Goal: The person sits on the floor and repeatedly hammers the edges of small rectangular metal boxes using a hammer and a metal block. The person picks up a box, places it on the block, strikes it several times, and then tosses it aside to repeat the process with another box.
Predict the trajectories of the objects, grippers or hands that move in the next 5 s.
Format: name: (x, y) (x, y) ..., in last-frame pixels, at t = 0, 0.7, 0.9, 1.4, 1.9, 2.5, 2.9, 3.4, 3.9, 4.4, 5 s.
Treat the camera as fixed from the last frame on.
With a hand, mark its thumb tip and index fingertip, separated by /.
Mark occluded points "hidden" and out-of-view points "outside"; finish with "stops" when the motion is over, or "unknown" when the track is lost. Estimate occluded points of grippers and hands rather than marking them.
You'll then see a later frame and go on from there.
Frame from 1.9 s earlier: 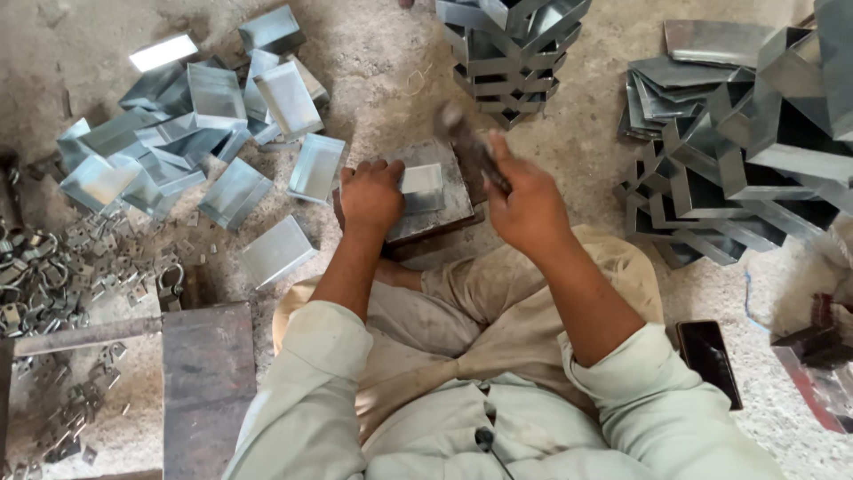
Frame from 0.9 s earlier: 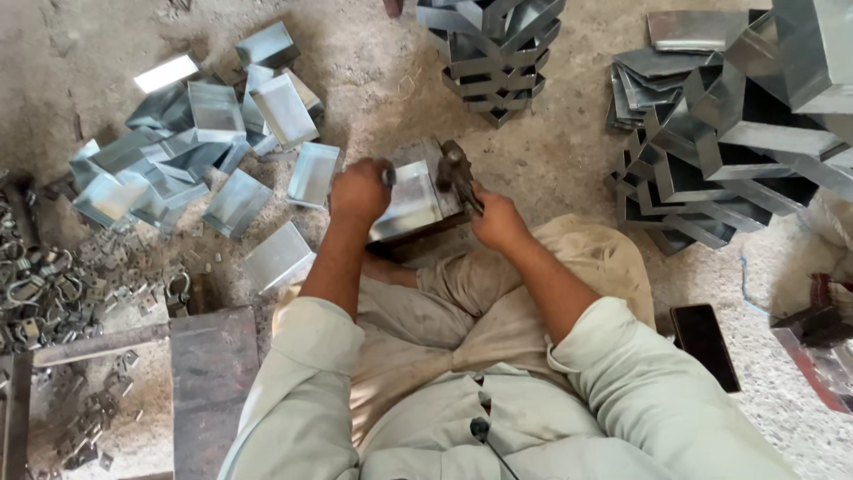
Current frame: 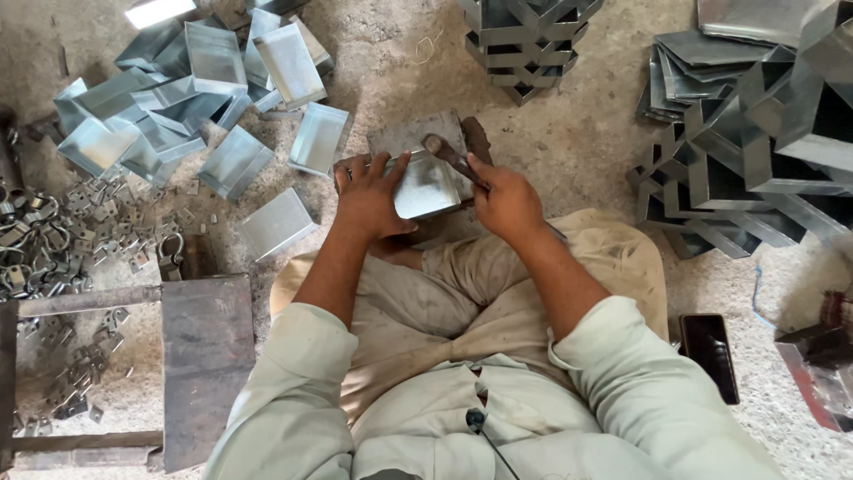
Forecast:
ball-peen hammer: (462, 167) (500, 143) (527, 132) (451, 170) (454, 170) (503, 164) (438, 176) (449, 181) (484, 194) (479, 205) (478, 201)
small rectangular metal box: (422, 185) (411, 155) (405, 151) (431, 136) (443, 138) (419, 191) (416, 193) (416, 194) (413, 215) (234, 54) outside
left hand: (411, 231)/(406, 152) (419, 211)/(371, 128) (434, 197)/(362, 127) (442, 195)/(375, 125) (440, 194)/(375, 125) (384, 188)/(390, 184) (382, 191)/(389, 192) (384, 196)/(396, 196) (391, 251)/(380, 190) (229, 91)/(165, 49) (376, 172)/(356, 158)
right hand: (477, 186)/(468, 152) (500, 168)/(517, 131) (525, 162)/(546, 127) (505, 192)/(512, 167) (485, 190)/(495, 151) (525, 185)/(549, 141) (469, 190)/(476, 154) (471, 195)/(475, 165) (487, 201)/(495, 175) (476, 209)/(487, 172) (485, 198)/(506, 169)

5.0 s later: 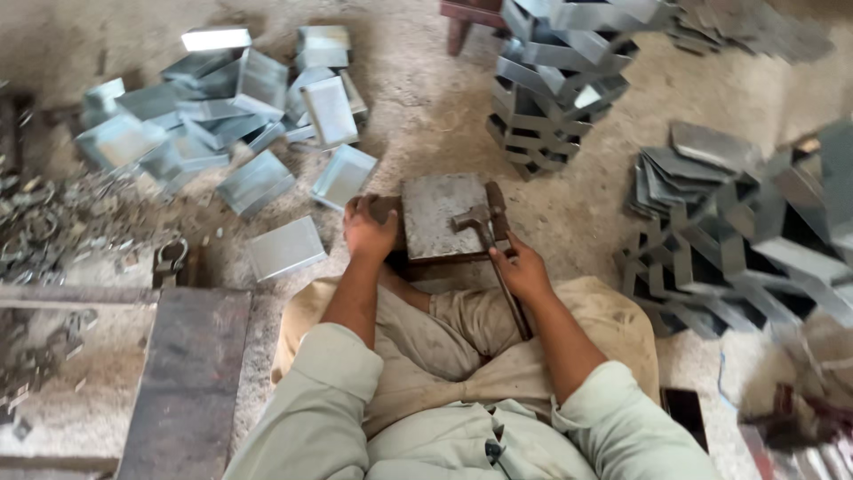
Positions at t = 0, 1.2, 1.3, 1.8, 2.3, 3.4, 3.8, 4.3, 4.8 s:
ball-peen hammer: (492, 253) (502, 276) (502, 276) (502, 276) (502, 276) (498, 238) (623, 210) (532, 163) (487, 217)
small rectangular metal box: hidden outside outside (650, 4) (465, 214) (395, 216) stops
left hand: (393, 214)/(375, 197) (406, 222)/(388, 204) (405, 224)/(388, 206) (404, 227)/(388, 209) (414, 214)/(432, 219) (396, 204)/(402, 198) (402, 206)/(409, 204) stops
right hand: (492, 253)/(511, 231) (534, 233)/(549, 211) (578, 152)/(610, 125) (642, 48)/(641, 25) (493, 267)/(481, 255) (493, 256)/(495, 234) (575, 213)/(608, 196) (517, 211)/(540, 179) (491, 250)/(496, 220)

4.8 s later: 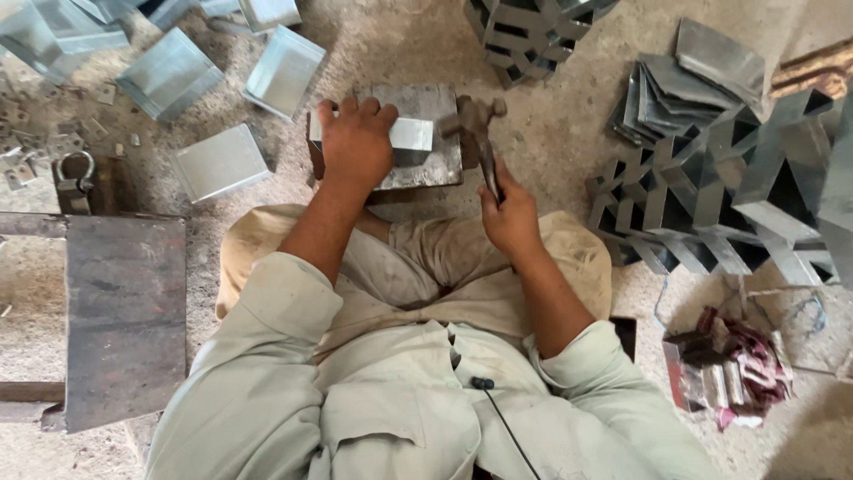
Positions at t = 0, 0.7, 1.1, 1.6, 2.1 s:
ball-peen hammer: (485, 155) (516, 190) (496, 220) (590, 202) (494, 212)
small rectangular metal box: (378, 137) (390, 146) (389, 146) (375, 163) (389, 147)
left hand: (380, 128)/(388, 122) (405, 196)/(382, 107) (390, 197)/(384, 105) (380, 155)/(357, 123) (388, 194)/(370, 112)
right hand: (484, 192)/(494, 157) (526, 215)/(497, 201) (483, 209)/(487, 230) (579, 224)/(540, 211) (501, 177)/(484, 205)

